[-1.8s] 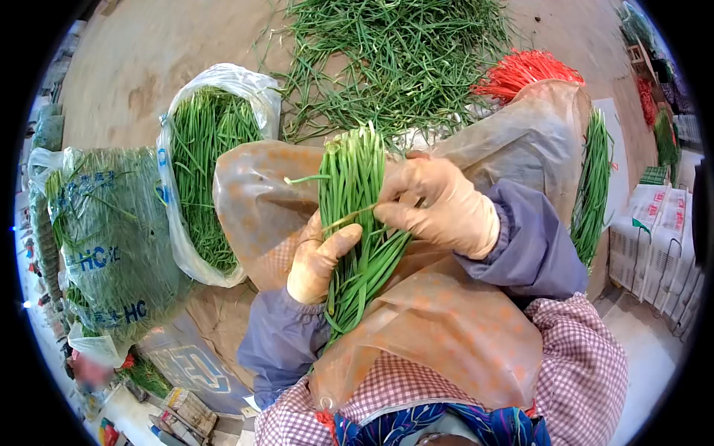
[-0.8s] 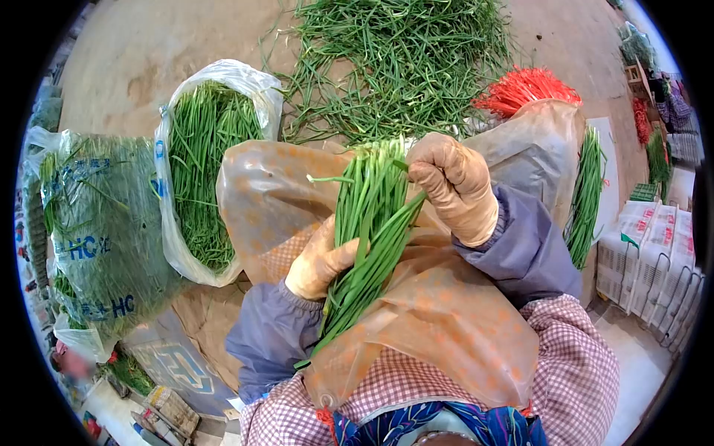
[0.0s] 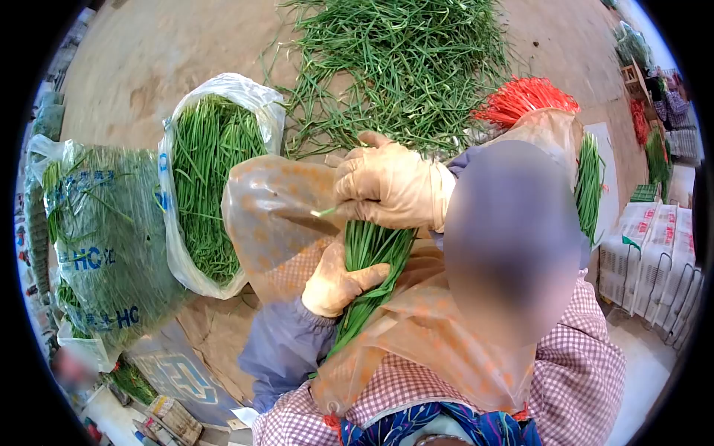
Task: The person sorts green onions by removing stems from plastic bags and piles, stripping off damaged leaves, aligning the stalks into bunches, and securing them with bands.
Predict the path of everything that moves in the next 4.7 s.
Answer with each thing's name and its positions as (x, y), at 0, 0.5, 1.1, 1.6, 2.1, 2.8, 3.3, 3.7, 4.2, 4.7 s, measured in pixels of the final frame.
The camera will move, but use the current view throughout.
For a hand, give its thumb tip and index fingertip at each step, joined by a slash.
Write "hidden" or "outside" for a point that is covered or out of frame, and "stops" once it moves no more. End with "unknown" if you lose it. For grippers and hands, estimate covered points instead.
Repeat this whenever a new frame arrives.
bunch of green onions: (373, 251) (376, 232) (370, 235) (378, 239) (375, 264) (374, 255) (432, 194) (416, 206) (420, 210) (421, 217)
left hand: (390, 271)/(387, 227) (391, 267)/(384, 222) (386, 273)/(375, 225) (395, 269)/(371, 219) (358, 227)/(347, 187) (346, 146)/(339, 119) (345, 305)/(332, 295) (321, 235)/(321, 213) (395, 168)/(388, 156) (368, 50)/(367, 45)
right hand: (344, 217)/(339, 199) (409, 190)/(412, 177) (488, 123)/(464, 116) (383, 187)/(361, 146) (394, 190)/(370, 158) (406, 152)/(392, 139) (513, 73)/(502, 73) (522, 81)/(508, 72) (504, 90)/(490, 79) (463, 106)/(453, 99)

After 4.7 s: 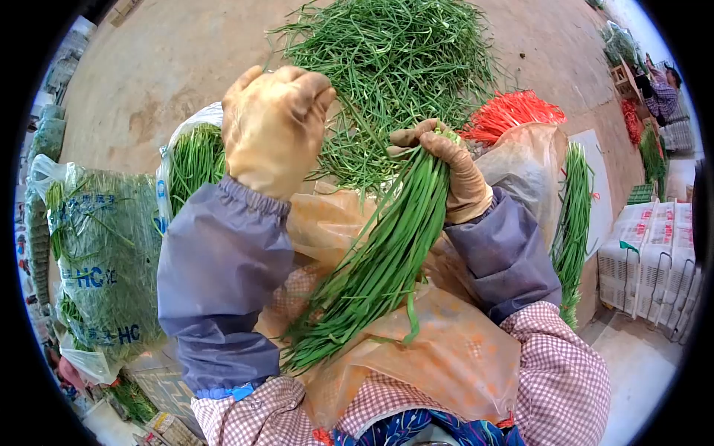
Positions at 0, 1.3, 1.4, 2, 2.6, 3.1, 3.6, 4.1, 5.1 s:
bunch of green onions: (390, 245) (391, 224) (395, 227) (418, 226) (410, 243) (422, 251) (425, 210) (450, 179) (449, 211)
left hand: (328, 93)/(326, 87) (266, 307)/(258, 293) (252, 293)/(243, 281) (384, 223)/(378, 180) (350, 150)/(354, 155) (314, 37)/(346, 39) (424, 213)/(417, 170) (272, 175)/(273, 138) (432, 153)/(448, 161)
right hand: (427, 136)/(419, 129) (493, 103)/(486, 105) (498, 103)/(489, 106) (519, 118)/(509, 103) (470, 123)/(464, 116) (458, 150)/(430, 124) (502, 101)/(494, 100) (557, 100)/(549, 99) (483, 118)/(482, 105)

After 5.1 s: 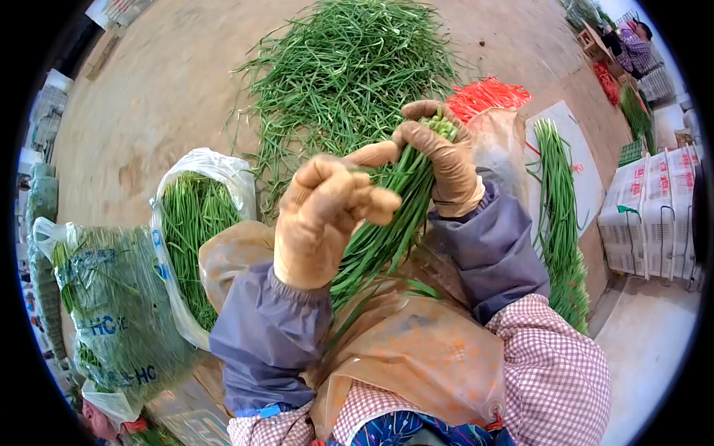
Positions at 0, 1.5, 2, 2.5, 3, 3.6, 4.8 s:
bunch of green onions: (393, 223) (379, 228) (387, 227) (389, 235) (381, 229) (456, 185) (548, 158)
left hand: (342, 178)/(360, 181) (412, 213)/(408, 178) (412, 206)/(403, 186) (409, 203)/(398, 187) (403, 205)/(394, 178) (479, 143)/(455, 78) (518, 164)/(524, 157)
right hand: (408, 125)/(408, 112) (433, 96)/(397, 87) (409, 127)/(410, 120) (372, 178)/(370, 164) (565, 50)/(549, 50) (462, 242)/(396, 148) (540, 175)/(563, 147)

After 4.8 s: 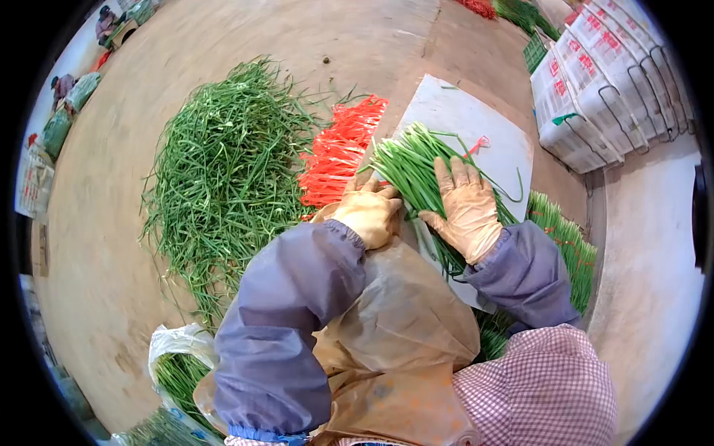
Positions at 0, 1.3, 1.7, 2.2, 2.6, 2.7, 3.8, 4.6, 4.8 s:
bunch of green onions: hidden (182, 383) (179, 379) (169, 396) (178, 395) (184, 391) (205, 389) (184, 368) (160, 375)
left hand: (393, 224)/(400, 203) (181, 372)/(162, 377) (180, 378)/(166, 377) (175, 400)/(163, 393) (193, 393)/(180, 392) (205, 395)/(190, 392) (203, 399)/(203, 391) (212, 388)/(210, 382) (151, 406)/(149, 397)
right hand: (427, 215)/(438, 162) (208, 406)/(210, 403) (199, 392)/(202, 391) (170, 390)/(159, 366) (180, 414)/(162, 387) (182, 405)/(170, 387) (200, 391)/(197, 379) (159, 332)/(154, 315) (133, 338)/(126, 318)

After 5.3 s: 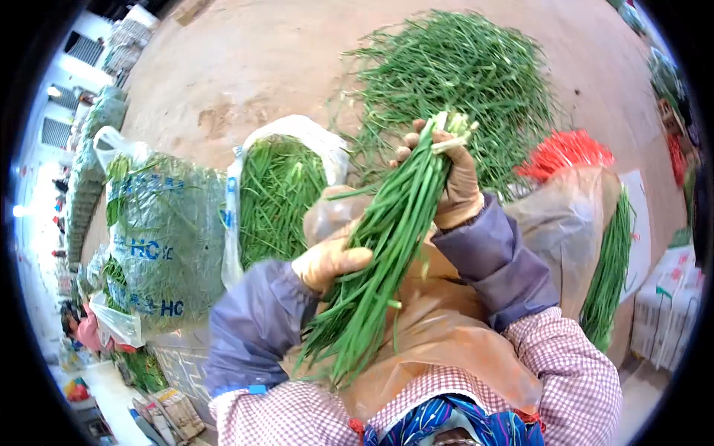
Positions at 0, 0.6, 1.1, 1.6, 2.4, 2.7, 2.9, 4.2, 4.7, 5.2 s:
bunch of green onions: (390, 240) (405, 258) (431, 251) (429, 245) (374, 264) (376, 263) (371, 264) (374, 262) (377, 262) (379, 264)
left hand: (370, 253)/(405, 217) (362, 255)/(308, 161) (427, 291)/(443, 254) (438, 306)/(444, 269) (366, 325)/(362, 301) (367, 325)/(362, 302) (363, 329)/(359, 307) (367, 327)/(364, 306) stops
right hand: (440, 131)/(419, 120) (441, 152)/(422, 142) (452, 157)/(430, 149) (447, 167)/(425, 153) (497, 140)/(490, 143) (405, 239)/(414, 201) (402, 250)/(403, 213) (466, 172)/(465, 165) (410, 223)/(407, 212) (398, 230)/(400, 217)

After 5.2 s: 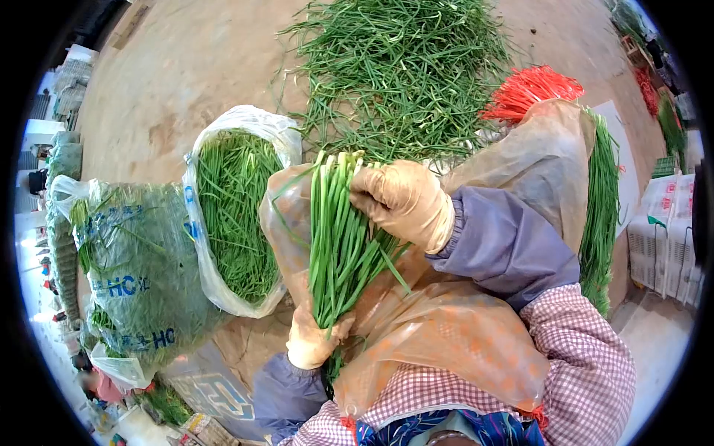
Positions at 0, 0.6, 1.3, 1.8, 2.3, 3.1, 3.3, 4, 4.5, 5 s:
bunch of green onions: (344, 248) (357, 250) (330, 247) (337, 247) (344, 248) (335, 249) (337, 249) (352, 247) (371, 236) (385, 257)
left hand: (349, 314)/(342, 292) (349, 317)/(338, 286) (340, 324)/(347, 309) (359, 322)/(357, 303) (354, 324)/(353, 306) (333, 330)/(347, 313) (330, 333)/(345, 299) (355, 321)/(342, 293) (351, 320)/(325, 264) (372, 342)/(342, 283)
right hand: (353, 206)/(352, 190) (340, 173)/(327, 157) (427, 186)/(425, 168) (369, 237)/(377, 213) (427, 150)/(430, 147) (409, 201)/(395, 205) (440, 155)/(430, 164) (418, 250)/(362, 200) (405, 215)/(360, 197) (403, 209)/(356, 202)

